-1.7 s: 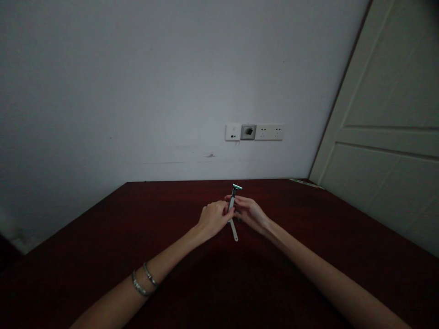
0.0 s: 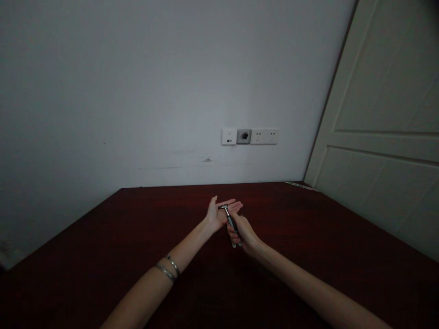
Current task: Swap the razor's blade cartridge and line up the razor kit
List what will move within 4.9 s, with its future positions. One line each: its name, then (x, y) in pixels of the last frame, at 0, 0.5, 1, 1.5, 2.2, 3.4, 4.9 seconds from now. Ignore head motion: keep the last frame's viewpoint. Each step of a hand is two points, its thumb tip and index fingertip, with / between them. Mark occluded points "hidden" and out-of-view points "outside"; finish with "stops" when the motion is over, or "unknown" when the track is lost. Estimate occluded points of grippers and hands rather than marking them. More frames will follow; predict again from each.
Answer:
green razor blade cartridge: (223, 207) (223, 209) (223, 209) (222, 209) (223, 202) (222, 202) (214, 220)
left hand: (218, 196)/(234, 200) (220, 197)/(236, 200) (220, 196)/(233, 197) (220, 195)/(232, 196) (221, 203)/(231, 202) (216, 204)/(230, 204) (214, 230)/(218, 216)
right hand: (228, 209)/(228, 222) (229, 210)/(229, 226) (227, 212)/(226, 227) (227, 212)/(224, 226) (230, 207)/(224, 222) (229, 207)/(224, 222) (235, 206)/(229, 209)

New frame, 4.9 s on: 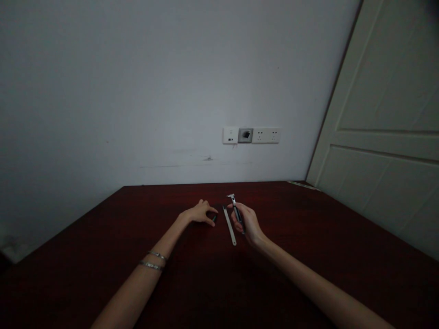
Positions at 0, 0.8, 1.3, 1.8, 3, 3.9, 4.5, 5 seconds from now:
silver and black razor handle: (237, 213) (236, 212) (238, 206) (230, 202) (220, 195) (214, 197) (217, 199) (216, 199)
white toothbrush with dark bristles: (229, 226) (229, 226) (229, 226) (229, 226) (229, 222) (235, 190) (240, 186) (234, 187)
left hand: (215, 227)/(219, 214) (215, 222)/(220, 212) (224, 208)/(226, 206) (236, 215)/(238, 210) (226, 203)/(227, 201) (219, 202)/(218, 199) stops
right hand: (236, 204)/(230, 207) (235, 205)/(229, 208) (234, 197)/(235, 199) (227, 196)/(230, 196) (230, 229)/(228, 223) (242, 200)/(237, 191) (260, 198)/(244, 186) (258, 196)/(242, 188)

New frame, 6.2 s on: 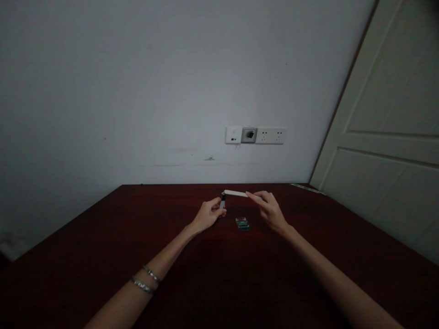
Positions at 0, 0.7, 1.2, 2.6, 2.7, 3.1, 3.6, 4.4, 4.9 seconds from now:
white toothbrush with dark bristles: (241, 195) (237, 196) (244, 194) (241, 194) (244, 194) (240, 188) (241, 192) (253, 185) (241, 198)
left hand: (225, 211)/(223, 210) (224, 210)/(223, 209) (223, 209)/(222, 208) (225, 210)/(223, 210) (226, 210)/(224, 210) (235, 211)/(231, 213) stops
right hand: (262, 203)/(248, 193) (261, 204)/(247, 194) (264, 203)/(250, 192) (263, 204)/(250, 193) (263, 205)/(250, 194) (259, 201)/(248, 188) (261, 203)/(250, 192) (254, 199)/(252, 186) (241, 212)/(240, 220)

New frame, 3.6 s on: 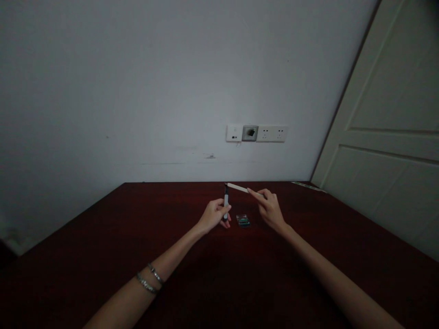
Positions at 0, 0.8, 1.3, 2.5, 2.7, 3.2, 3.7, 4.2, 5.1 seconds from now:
white toothbrush with dark bristles: (241, 189) (253, 182) (241, 195) (239, 202) (241, 200) (237, 206) (238, 203) (235, 211) (239, 209)
right hand: (261, 201)/(250, 189) (254, 196)/(252, 183) (241, 209)/(240, 216) (240, 213)/(241, 223) (241, 214)/(241, 223) (238, 216)/(238, 226) (237, 218)/(238, 228) (238, 220)/(239, 230) (239, 223)/(241, 233)

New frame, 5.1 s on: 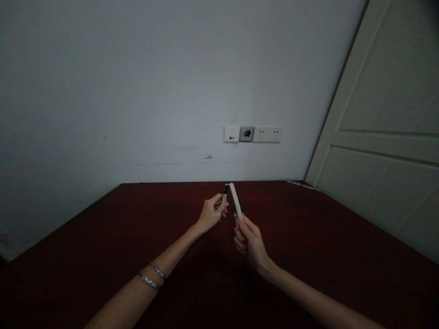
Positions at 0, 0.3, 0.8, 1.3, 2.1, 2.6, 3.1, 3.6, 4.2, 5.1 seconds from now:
silver and black razor handle: (224, 199) (225, 199) (224, 199) (218, 194) (219, 191) (213, 194) (217, 195) (218, 197) (217, 194) (215, 197)
white toothbrush with dark bristles: (237, 207) (239, 205) (236, 208) (233, 198) (232, 198) (237, 179) (239, 183) (235, 185) (237, 185) (222, 200)
left hand: (229, 205)/(228, 205) (229, 204)/(229, 204) (229, 203)/(228, 202) (222, 201)/(222, 197) (223, 196)/(222, 198) (219, 197)/(217, 200) (222, 200)/(221, 202) (222, 202)/(222, 204) (222, 198)/(220, 200) (222, 202)/(220, 201)
right hand: (238, 219)/(240, 229) (238, 219)/(239, 229) (238, 219)/(239, 229) (236, 208)/(237, 218) (236, 208)/(236, 218) (241, 187)/(240, 188) (242, 185)/(241, 189) (240, 187)/(238, 190) (241, 188)/(240, 191) (223, 199)/(221, 207)

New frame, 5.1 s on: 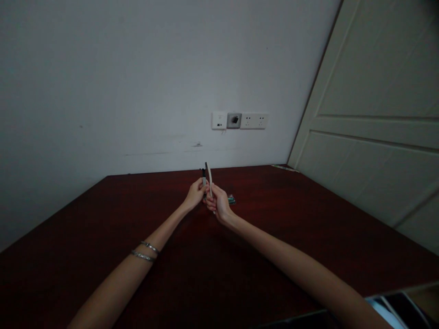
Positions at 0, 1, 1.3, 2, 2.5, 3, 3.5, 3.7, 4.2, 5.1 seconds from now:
white toothbrush with dark bristles: (211, 183) (212, 186) (212, 186) (213, 186) (214, 191) (218, 183) (216, 190) (218, 182) (216, 190) (230, 184)
right hand: (211, 182)/(209, 189) (213, 184)/(212, 193) (213, 184)/(211, 193) (212, 189)/(212, 196) (213, 193)/(212, 199) (216, 191)/(215, 196) (216, 192)/(215, 199) (217, 191)/(215, 197) (216, 193)/(214, 200) (238, 189)/(235, 188)

